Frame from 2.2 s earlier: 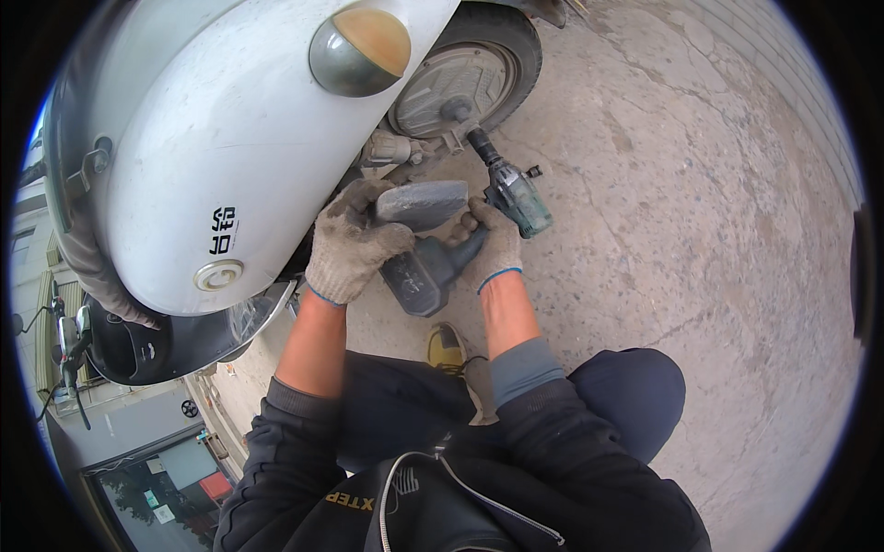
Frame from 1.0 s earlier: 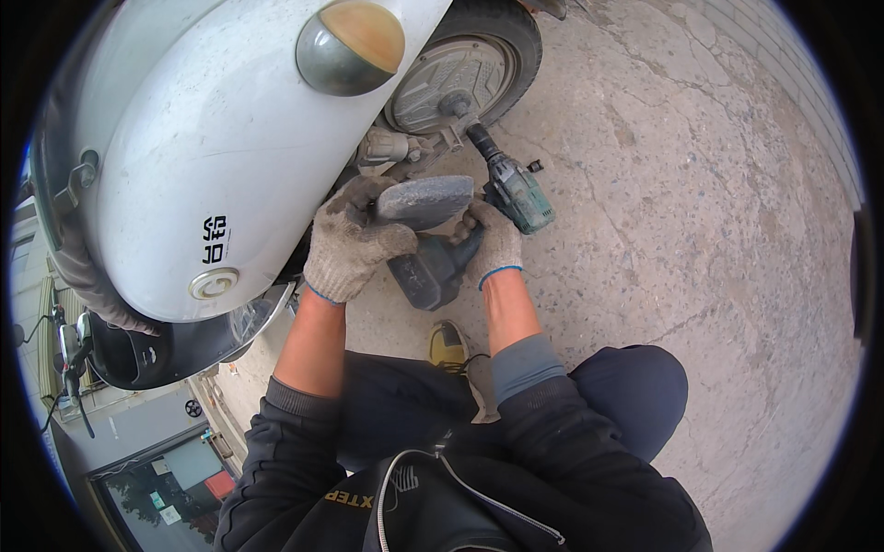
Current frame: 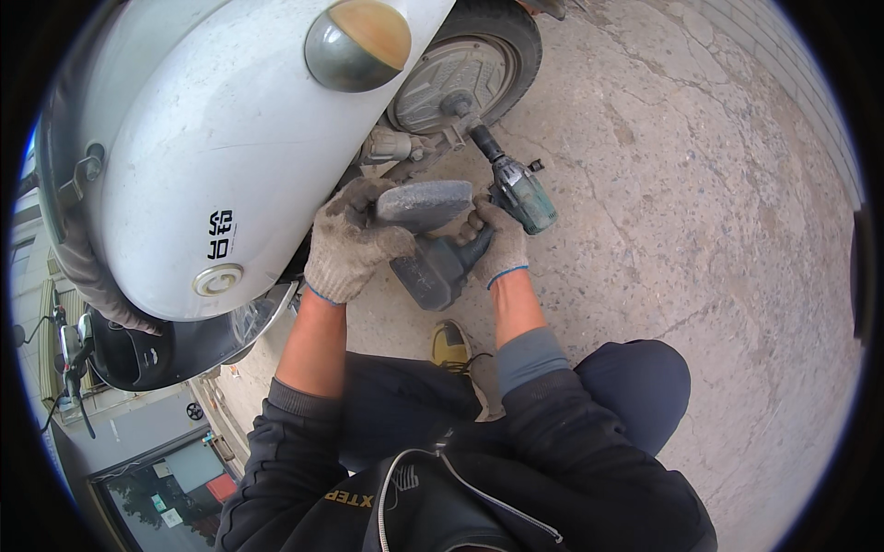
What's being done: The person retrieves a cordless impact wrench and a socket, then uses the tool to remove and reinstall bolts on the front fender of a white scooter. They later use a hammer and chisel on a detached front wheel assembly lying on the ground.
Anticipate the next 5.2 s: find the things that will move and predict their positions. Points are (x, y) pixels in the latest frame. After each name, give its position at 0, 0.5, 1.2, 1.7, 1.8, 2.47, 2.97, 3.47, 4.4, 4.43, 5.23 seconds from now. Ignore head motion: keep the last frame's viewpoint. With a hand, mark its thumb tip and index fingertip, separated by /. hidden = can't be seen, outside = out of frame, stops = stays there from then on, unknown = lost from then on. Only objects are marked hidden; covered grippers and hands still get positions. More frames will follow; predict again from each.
teal cordless impact wrench: (493, 221) (495, 222) (491, 219) (490, 219) (491, 219) (509, 225) (600, 176) (629, 129) (604, 55) stops
dark gray plastic swingarm cover: (424, 204) (427, 202) (427, 199) (425, 199) (426, 199) (428, 199) (456, 184) (455, 172) (438, 191) stops
left hand: (416, 242)/(397, 193) (418, 240)/(400, 189) (421, 243)/(401, 189) (419, 239)/(399, 189) (419, 240)/(400, 189) (422, 234)/(404, 186) (459, 226)/(433, 154) (472, 220)/(436, 154) (384, 336)/(364, 288) (384, 335)/(366, 287) (509, 367)/(527, 311)
right hand: (482, 202)/(480, 196) (482, 202)/(480, 198) (475, 199)/(473, 195) (473, 203)/(476, 196) (473, 203)/(477, 196) (498, 208)/(495, 203) (599, 142)/(593, 148) (623, 128)/(634, 126) (620, 113)/(628, 100) (621, 115)/(628, 102) (567, 282)/(568, 240)

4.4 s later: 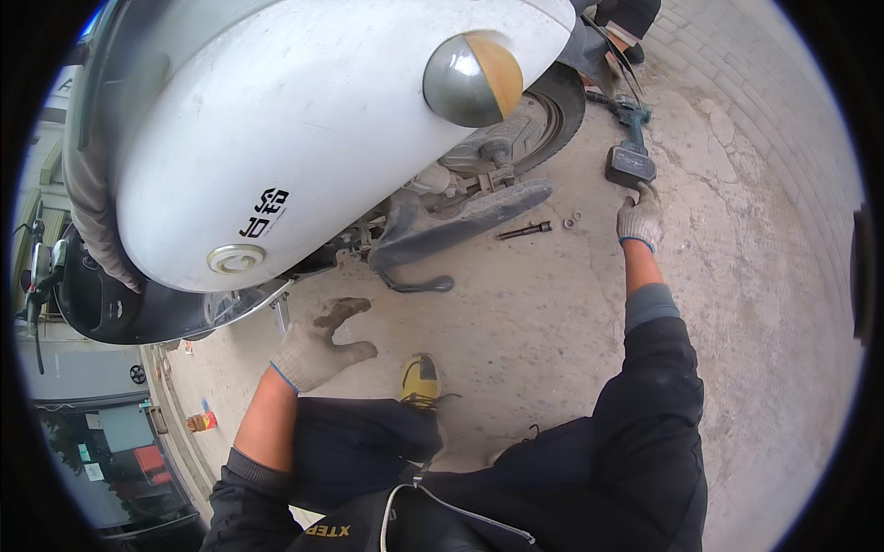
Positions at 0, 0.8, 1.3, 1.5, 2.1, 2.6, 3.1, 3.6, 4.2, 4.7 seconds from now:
dark gray plastic swingarm cover: (453, 228) (453, 228) (462, 224) (466, 222) (468, 216) (465, 216) (462, 220) (450, 217) (442, 216) (452, 218)
left hand: (377, 355)/(367, 305) (493, 409)/(519, 360) (412, 233)/(396, 212) (397, 241)/(382, 236) (393, 252)/(381, 241) (343, 260)/(368, 227) (334, 261)/(349, 228) (327, 259)/(348, 227) (331, 247)/(336, 218) (349, 259)/(358, 224)
right hand: (633, 196)/(642, 185) (564, 340)/(572, 303) (540, 264)/(542, 255) (524, 228)/(515, 227) (529, 191)/(491, 180) (449, 205)/(437, 200) (444, 237)/(449, 224) (437, 237)/(441, 219) (455, 226)/(456, 215) (490, 204)/(467, 195)

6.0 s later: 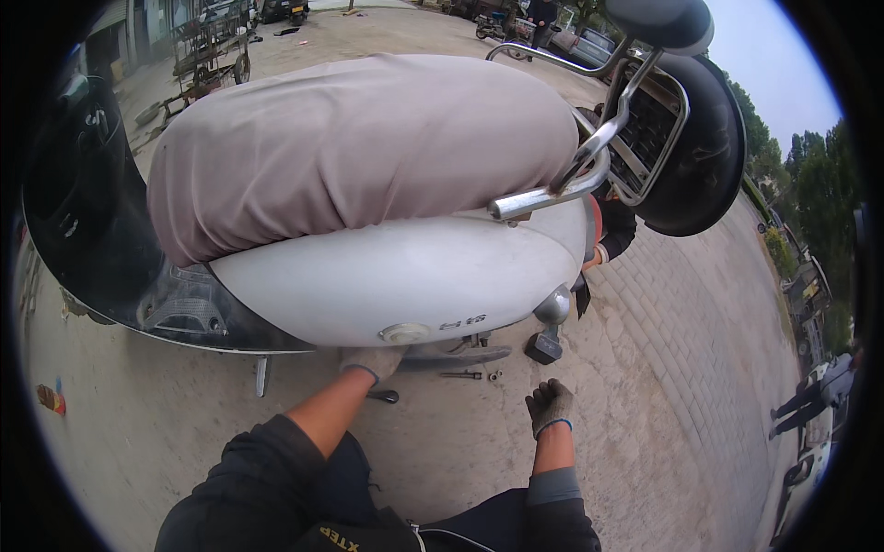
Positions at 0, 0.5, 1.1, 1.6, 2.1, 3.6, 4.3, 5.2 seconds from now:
left hand: (404, 339)/(396, 324) (480, 413)/(466, 384) (479, 449)/(480, 443) (480, 447)/(477, 442) (480, 443)/(479, 439) (540, 522)/(550, 485) (137, 454)/(139, 455) unknown
right hand: (551, 380)/(547, 380) (519, 403)/(529, 398) (490, 432)/(496, 397) (476, 433)/(486, 403) (478, 431)/(489, 401) (537, 502)/(549, 476) outside (390, 548)/(423, 538)

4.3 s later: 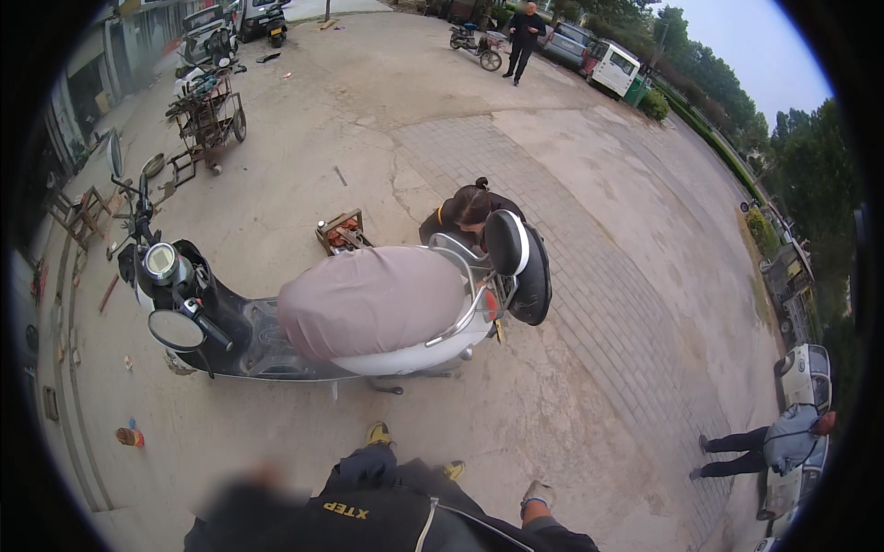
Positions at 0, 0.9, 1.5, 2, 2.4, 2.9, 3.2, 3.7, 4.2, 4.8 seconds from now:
left hand: (281, 444)/(275, 446) outside (158, 506)/(170, 511) (112, 437)/(123, 443) (81, 355)/(89, 366) (108, 268)/(111, 276) (128, 216)/(128, 216) (202, 110)/(204, 112) (194, 106)/(193, 113) (210, 92)/(211, 95)
right hand: (534, 480)/(534, 482) (405, 442)/(415, 442) (163, 400)/(176, 401) (112, 292)/(120, 298) (148, 247)/(150, 253) (189, 171)/(187, 177) (216, 164)/(211, 168) (244, 119)/(240, 121) (311, 46)/(308, 52) (312, 51)/(311, 53)

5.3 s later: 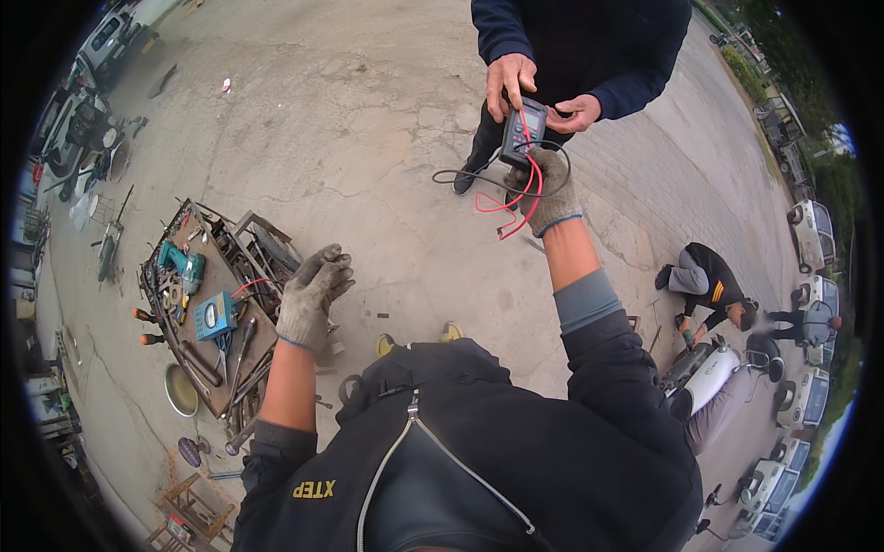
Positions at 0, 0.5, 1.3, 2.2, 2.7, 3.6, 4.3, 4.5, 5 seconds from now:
black digital multimeter with leads: (524, 134) (224, 270) (134, 326) (186, 325) (184, 328) (173, 323) (172, 323) (184, 328) (184, 328)
left hand: (329, 264)/(334, 249) (334, 220)/(338, 203) (151, 327)/(140, 324) (194, 330)/(192, 329) (193, 330)/(194, 329) (193, 304)/(184, 292) (174, 308)/(176, 308) (178, 335)/(180, 335) (186, 346)/(166, 349)
right hand: (532, 146)/(521, 149) (346, 225)/(345, 202) (492, 284)/(500, 276) (524, 333)/(532, 329) (526, 319)/(534, 311) (531, 348)/(539, 344) (540, 356)/(546, 355) (528, 352)/(534, 347) (515, 361)/(531, 349)

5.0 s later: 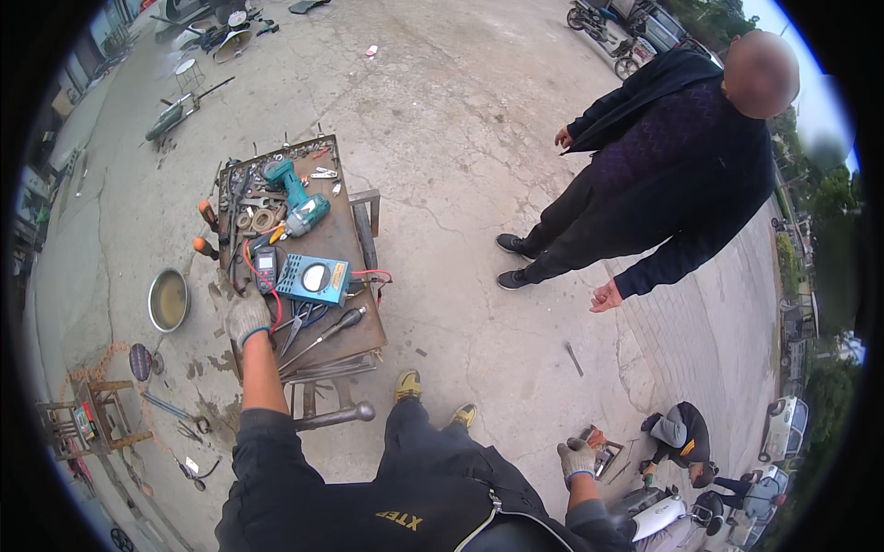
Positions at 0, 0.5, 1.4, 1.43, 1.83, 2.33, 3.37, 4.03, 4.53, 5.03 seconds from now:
left hand: (245, 284)/(217, 271) (282, 260)/(259, 243) (368, 378)/(333, 356) (370, 376)/(333, 356) (401, 346)/(365, 324) (437, 322)/(414, 303) (433, 306)/(405, 309) (445, 319)/(414, 317) (443, 324)/(415, 322) (470, 330)/(442, 326)
right hand: (561, 447)/(572, 441) (542, 487)/(548, 487) outside outside outside outside outside outside outside outside

